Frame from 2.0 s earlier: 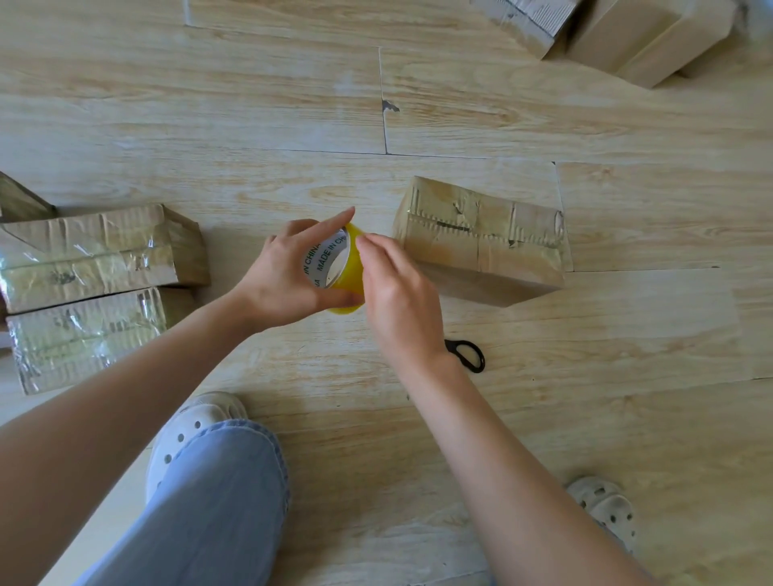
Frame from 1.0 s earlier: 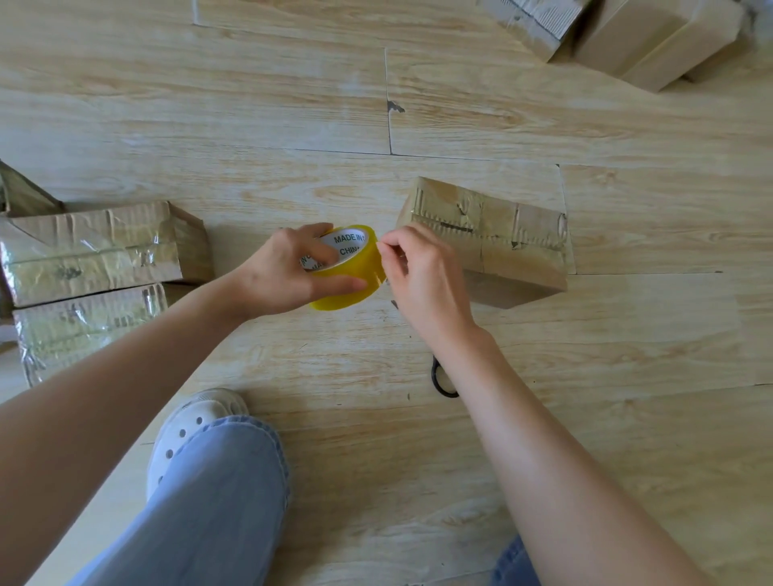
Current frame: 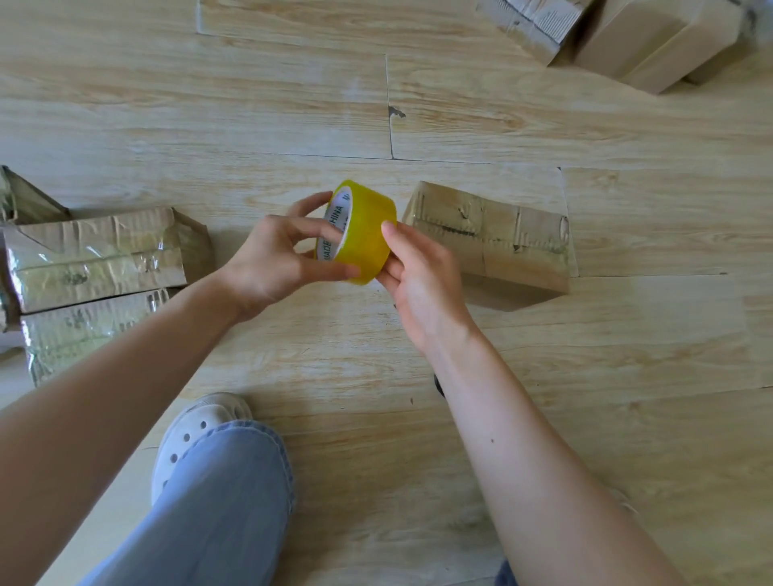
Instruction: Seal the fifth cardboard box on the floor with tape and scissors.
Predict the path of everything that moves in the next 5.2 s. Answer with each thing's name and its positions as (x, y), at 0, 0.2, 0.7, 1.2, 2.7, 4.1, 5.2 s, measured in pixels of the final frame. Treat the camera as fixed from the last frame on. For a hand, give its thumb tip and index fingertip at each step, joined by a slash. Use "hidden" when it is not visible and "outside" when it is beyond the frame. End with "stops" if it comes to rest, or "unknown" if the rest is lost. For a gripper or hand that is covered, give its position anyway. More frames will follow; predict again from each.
yellow tape roll: (358, 232) (360, 241) (361, 237) (369, 247) (367, 255) (358, 244) (359, 249)
left hand: (360, 275)/(359, 246) (372, 280)/(340, 202) (378, 285)/(358, 196) (383, 295)/(373, 205) (374, 302)/(371, 200) (374, 290)/(344, 209) (373, 278)/(353, 195)
right hand: (383, 224)/(370, 225) (376, 243)/(368, 235) (364, 249)/(368, 247) (368, 259)/(366, 251) (366, 276)/(367, 245) (369, 263)/(353, 234) (372, 241)/(369, 223)

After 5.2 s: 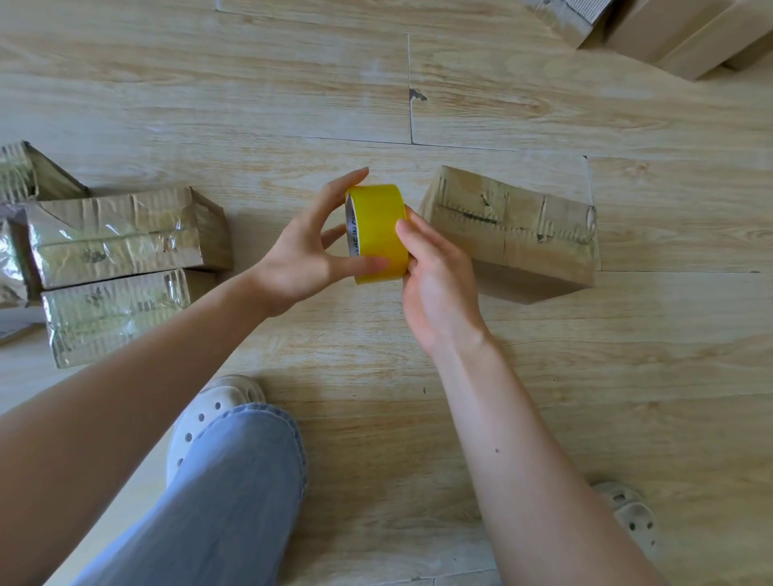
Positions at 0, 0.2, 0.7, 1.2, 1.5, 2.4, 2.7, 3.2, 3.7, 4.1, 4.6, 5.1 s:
yellow tape roll: (378, 233) (382, 237) (384, 235) (380, 219) (375, 222) (388, 196) (391, 208) (359, 262) (346, 261) (352, 248) (349, 247) (343, 249)
left hand: (392, 264)/(373, 177) (381, 240)/(375, 170) (396, 268)/(382, 185) (403, 273)/(375, 172) (382, 267)/(373, 177) (383, 261)/(378, 141) (392, 259)/(388, 151) (354, 281)/(379, 217) (346, 269)/(333, 271) (361, 241)/(355, 248) (356, 242)/(347, 249) (365, 241)/(344, 251)
right hand: (392, 225)/(389, 207) (398, 228)/(392, 209) (397, 233)/(395, 209) (402, 212)/(393, 207) (388, 231)/(395, 197) (372, 228)/(401, 182) (373, 222)/(422, 173) (382, 229)/(370, 224) (392, 232)/(387, 235) (413, 232)/(395, 234) (393, 230)/(394, 234) (381, 249)/(395, 234)

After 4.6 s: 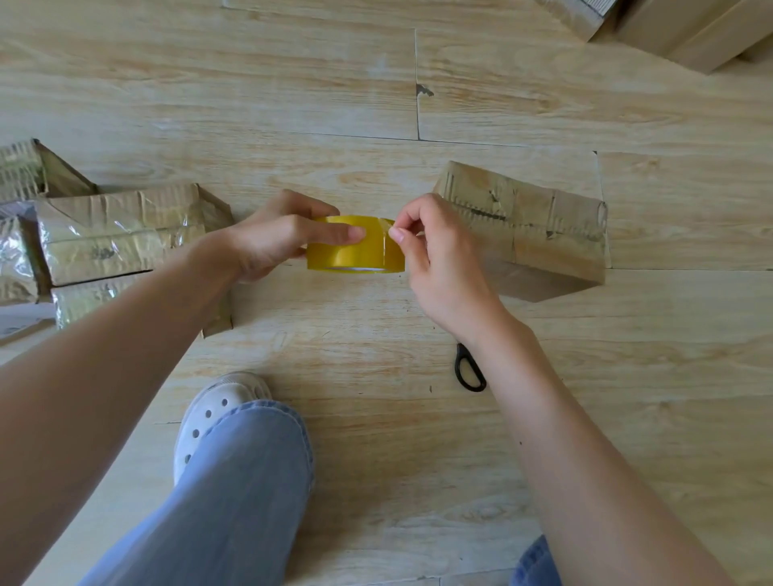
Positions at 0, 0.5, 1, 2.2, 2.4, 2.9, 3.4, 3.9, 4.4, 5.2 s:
yellow tape roll: (355, 244) (350, 245) (355, 234) (334, 192) (333, 199) (333, 212) (337, 212) (336, 144) (331, 120) (411, 168)
small brown cardboard box: (522, 230) (522, 230) (522, 230) (522, 230) (522, 230) (522, 230) (520, 223) (474, 174) (493, 178) (554, 203)
left hand: (363, 238)/(353, 246) (372, 237)/(350, 248) (370, 223)/(335, 235) (383, 188)/(363, 180) (386, 191)/(359, 187) (388, 200)/(368, 190) (382, 203)/(377, 195) (345, 142)/(296, 151) (391, 116)/(363, 121) (477, 166)/(421, 172)
right hand: (400, 226)/(401, 231) (388, 245)/(402, 230) (418, 230)/(423, 215) (519, 212)/(552, 199) (523, 202)/(548, 188) (442, 236)/(464, 178) (417, 270)/(456, 139) (450, 233)/(494, 97) (508, 236)/(538, 109) (568, 275)/(596, 154)

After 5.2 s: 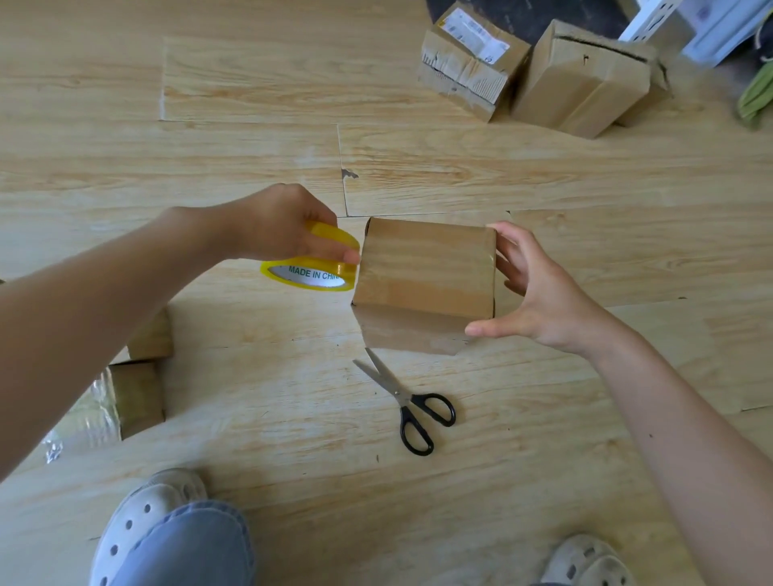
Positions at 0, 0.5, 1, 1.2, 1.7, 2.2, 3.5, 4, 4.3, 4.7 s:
yellow tape roll: (310, 257) (340, 263) (340, 249) (346, 216) (398, 174) (386, 218) (269, 255) (246, 241) (246, 252) (250, 268)
small brown cardboard box: (425, 283) (445, 286) (421, 275) (399, 271) (412, 250) (384, 281) (418, 301) stops
left hand: (364, 253)/(327, 257) (360, 241)/(357, 256) (312, 232)/(315, 246) (325, 191)/(318, 205) (408, 141)/(396, 157) (398, 190)/(358, 200) (318, 247)/(282, 252) (293, 242)/(281, 237) (292, 252)/(279, 245) (295, 265)/(283, 260)
right hand: (466, 338)/(479, 226) (449, 348)/(483, 206) (397, 313)/(407, 188) (393, 302)/(421, 177) (425, 271)/(465, 166) (401, 309)/(447, 216) (461, 360)/(485, 265) (461, 368)/(486, 275) stops

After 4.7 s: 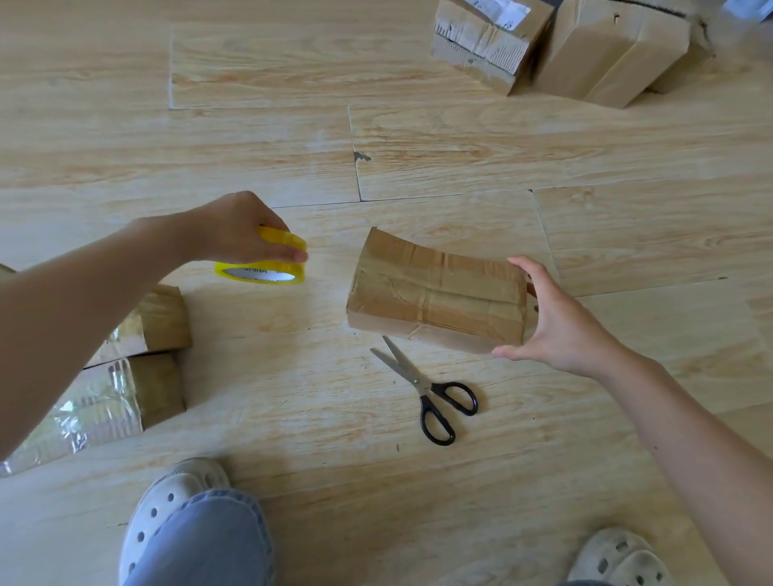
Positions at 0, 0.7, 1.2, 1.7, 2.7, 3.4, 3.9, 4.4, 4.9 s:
yellow tape roll: (262, 256) (270, 272) (268, 278) (271, 283) (213, 193) (282, 231) (328, 246) (309, 201) (351, 236)
small brown cardboard box: (437, 291) (430, 290) (432, 292) (430, 281) (373, 256) (412, 263) (440, 274) (361, 268) (393, 281)
left hand: (308, 252)/(295, 247) (310, 267)/(301, 262) (309, 271)/(299, 268) (312, 274)/(271, 279) (244, 172)/(197, 183) (321, 208)/(302, 220) (369, 233)/(352, 238) (360, 194)/(298, 195) (410, 241)/(399, 207)
right hand: (487, 355)/(509, 254) (408, 336)/(446, 199) (353, 331)/(362, 228) (358, 332)/(365, 225) (413, 309)/(441, 184) (456, 324)/(475, 199) (367, 324)/(406, 173) (378, 306)/(417, 200) (445, 328)/(471, 231)

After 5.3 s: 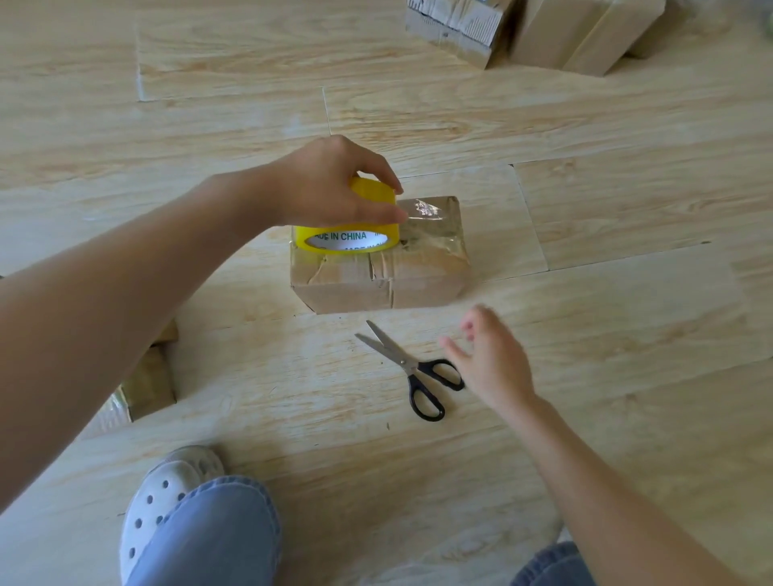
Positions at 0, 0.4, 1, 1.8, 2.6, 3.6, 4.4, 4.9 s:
yellow tape roll: (347, 220) (326, 224) (330, 222) (316, 217) (267, 197) (247, 279) (262, 304) (262, 304)
small brown cardboard box: (382, 256) (382, 256) (382, 256) (382, 256) (382, 256) (382, 256) (364, 258) (367, 260)
black-handled scissors: (411, 367) (411, 372) (437, 296) (435, 285) (422, 290) (427, 301) (351, 351) (364, 383)
left hand: (409, 208)/(408, 190) (383, 214)/(387, 202) (391, 209)/(396, 209) (367, 216)/(376, 201) (304, 179)/(281, 170) (267, 297)/(256, 238) (320, 303)/(284, 194) (292, 293)/(281, 204)
right hand: (438, 333)/(462, 327) (419, 386)/(438, 374) (436, 292)/(415, 332) (414, 279)/(422, 319) (402, 297)/(424, 323) (403, 308)/(432, 332) (328, 365)/(346, 388) (378, 395)/(388, 364)

